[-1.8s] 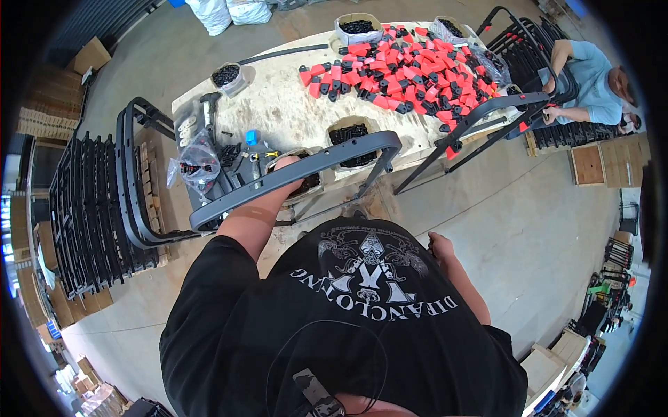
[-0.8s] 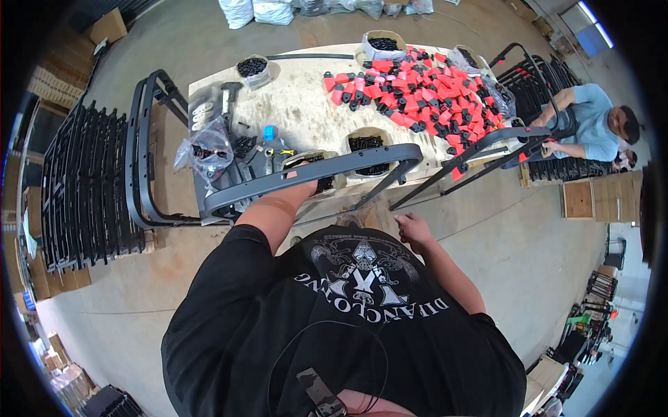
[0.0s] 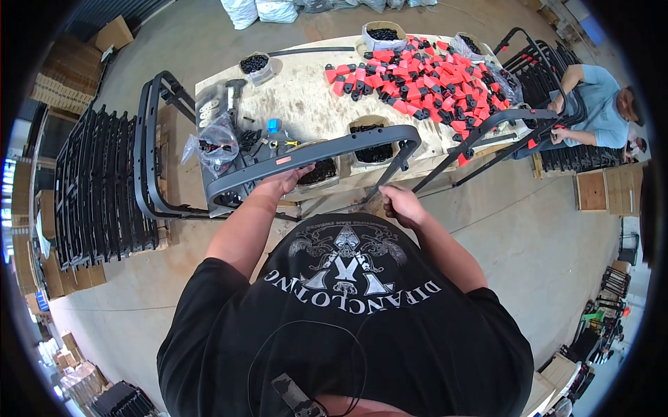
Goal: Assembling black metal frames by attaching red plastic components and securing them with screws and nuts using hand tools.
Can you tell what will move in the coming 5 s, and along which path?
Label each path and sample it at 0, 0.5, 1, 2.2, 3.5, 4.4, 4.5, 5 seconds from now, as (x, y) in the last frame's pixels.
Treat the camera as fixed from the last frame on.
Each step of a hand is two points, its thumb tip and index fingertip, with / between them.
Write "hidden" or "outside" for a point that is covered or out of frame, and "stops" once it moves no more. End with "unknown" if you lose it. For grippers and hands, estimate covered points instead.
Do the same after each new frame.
red and black plastic latch: hidden hidden hidden hidden (390, 237) (367, 188) (384, 191) (396, 182)
handful of black screws and nuts: hidden (366, 188) hidden hidden hidden (407, 197) (411, 194) (421, 186)
left hand: (301, 151)/(306, 151) (347, 184)/(343, 175) (328, 153)/(333, 150) (304, 217)/(307, 215) (314, 162)/(305, 157) (381, 193)/(375, 193) (398, 198)/(390, 190) (404, 188)/(397, 178)
right hand: (382, 188)/(386, 195) (364, 168)/(363, 183) (428, 137)/(430, 141) (445, 86)/(441, 101) (394, 229)/(388, 239) (412, 171)/(393, 185) (418, 167)/(397, 180) (416, 167)/(404, 176)

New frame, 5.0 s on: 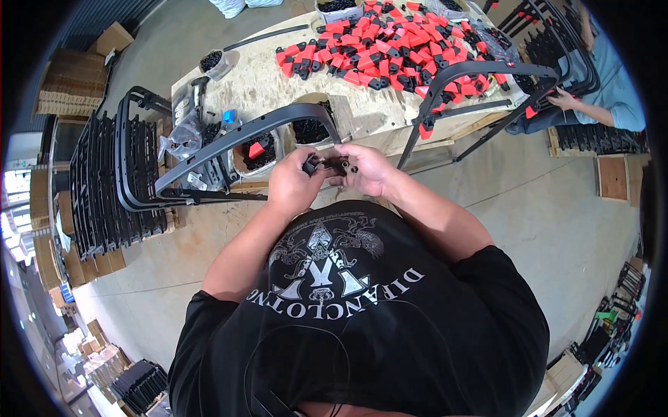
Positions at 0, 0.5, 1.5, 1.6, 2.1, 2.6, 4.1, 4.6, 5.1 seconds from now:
red and black plastic latch: (312, 164) (310, 164) (345, 164) (345, 164) (344, 164) (343, 164) (342, 150) stops
handful of black screws and nuts: (348, 166) (355, 180) hidden hidden hidden hidden hidden hidden hidden
black screw: hidden (333, 166) (348, 145) (348, 145) (346, 144) hidden hidden hidden hidden
left hand: (322, 170)/(314, 159) (329, 169)/(323, 165) (347, 159)/(348, 157) (347, 158)/(348, 156) (344, 155)/(345, 156) (342, 157)/(344, 158) (352, 179)/(351, 167) (327, 146)/(330, 151) (328, 141)/(333, 151)
right hand: (339, 144)/(326, 156) (341, 165)/(341, 170) (353, 140)/(356, 146) (353, 139)/(358, 146) (352, 140)/(355, 145) (343, 140)/(349, 153) (345, 137)/(328, 157) (343, 149)/(349, 147) (343, 148)/(350, 145)

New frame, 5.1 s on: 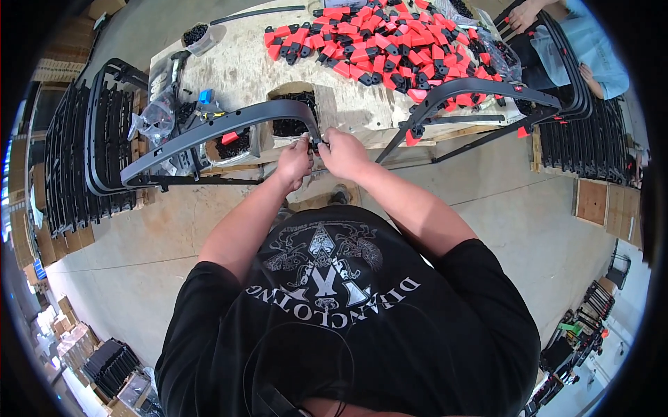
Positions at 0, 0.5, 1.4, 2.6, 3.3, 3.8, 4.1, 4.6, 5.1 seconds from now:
red and black plastic latch: (230, 137) (230, 137) (230, 137) (230, 137) (230, 137) (223, 147) (219, 154) (166, 214) (160, 214)
handful of black screws and nuts: hidden hidden hidden hidden hidden (354, 185) (300, 192) (183, 203) hidden
left hand: (307, 135)/(311, 147) (305, 138)/(311, 149) (308, 139)/(304, 151) (303, 137)/(308, 145) (306, 145)/(306, 147) (234, 138)/(227, 130) (233, 153)/(230, 155) (178, 218)/(173, 197) (178, 218)/(174, 217)
right hand: (322, 146)/(330, 144) (322, 147)/(330, 144) (322, 147)/(330, 144) (323, 146)/(330, 144) (324, 148)/(330, 143) (349, 169)/(346, 173) (292, 176)/(291, 181) (189, 186)/(175, 193) (181, 192)/(176, 203)

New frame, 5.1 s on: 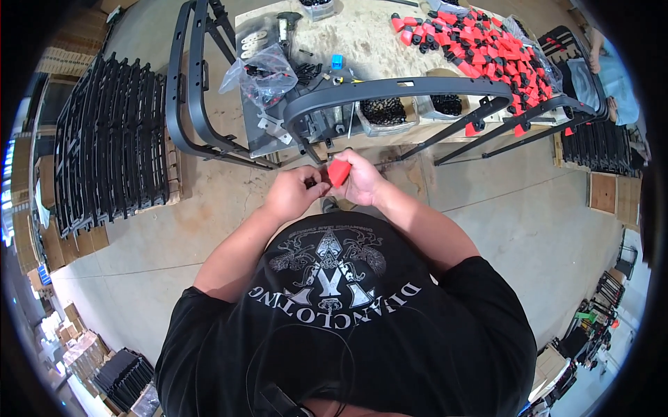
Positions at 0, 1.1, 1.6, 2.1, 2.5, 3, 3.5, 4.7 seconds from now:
red and black plastic latch: (338, 172) (307, 162) stops
black screw: (311, 182) (294, 152) (295, 152) (296, 153) (295, 155) hidden hidden hidden
left hand: (324, 189)/(314, 187) (286, 150)/(292, 152) (285, 151)/(291, 154) (292, 149)/(296, 153) (294, 161)/(292, 152) (296, 167)/(291, 152) (294, 153)/(297, 154) (294, 146)/(297, 154)
right hand: (338, 153)/(322, 168) (305, 172)/(308, 165) (307, 173)/(309, 167) (306, 172)/(307, 172) (306, 171)/(307, 171) (304, 169)/(305, 174) (307, 171)/(308, 170) (307, 169)/(311, 171)

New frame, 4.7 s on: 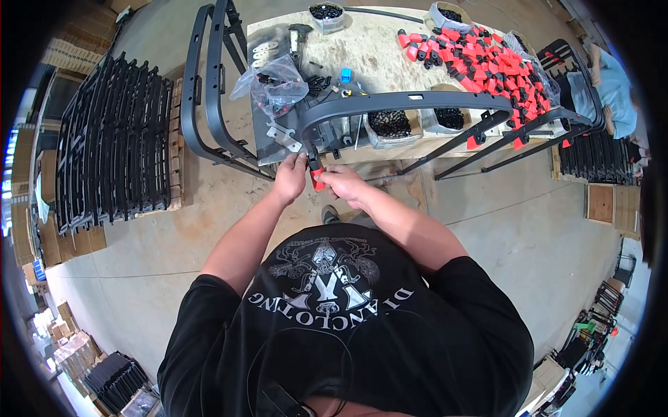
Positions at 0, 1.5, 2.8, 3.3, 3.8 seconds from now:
flat metal hand tool: hidden hidden (292, 201) (325, 170) (299, 168)
left hand: (304, 155)/(307, 162) (298, 156)/(302, 163) (308, 218)/(305, 223) (338, 193)/(335, 195) (310, 190)/(310, 195)
right hand: (317, 177)/(320, 180) (332, 160)/(337, 164) (416, 76)/(426, 78) (396, 71)/(407, 69) (392, 75)/(404, 71)

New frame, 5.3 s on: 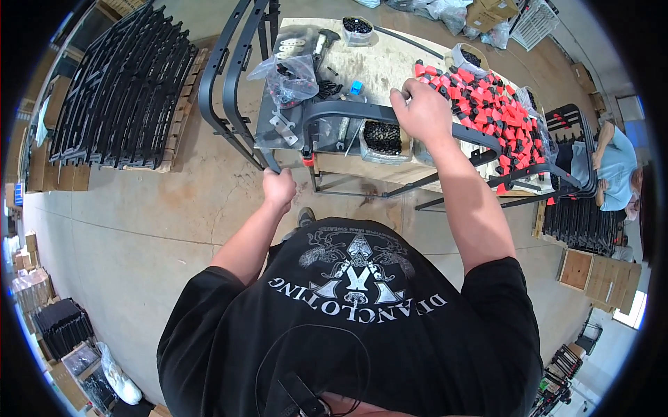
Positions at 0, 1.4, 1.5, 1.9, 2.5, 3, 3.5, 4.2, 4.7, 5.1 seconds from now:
left hand: (290, 171)/(287, 172) (282, 178)/(281, 179) (281, 191)/(282, 192) (289, 177)/(288, 177) (317, 186)/(321, 173) (311, 179)/(317, 173) (305, 156)/(299, 157) stops
right hand: (396, 93)/(408, 97) (410, 90)/(419, 94) (416, 88)/(425, 93) (387, 147)/(372, 158) (348, 154)/(315, 161) (322, 177)/(316, 179) (320, 158)/(318, 159) (316, 154)/(315, 154) (313, 149)/(314, 162) (315, 148)/(314, 155)

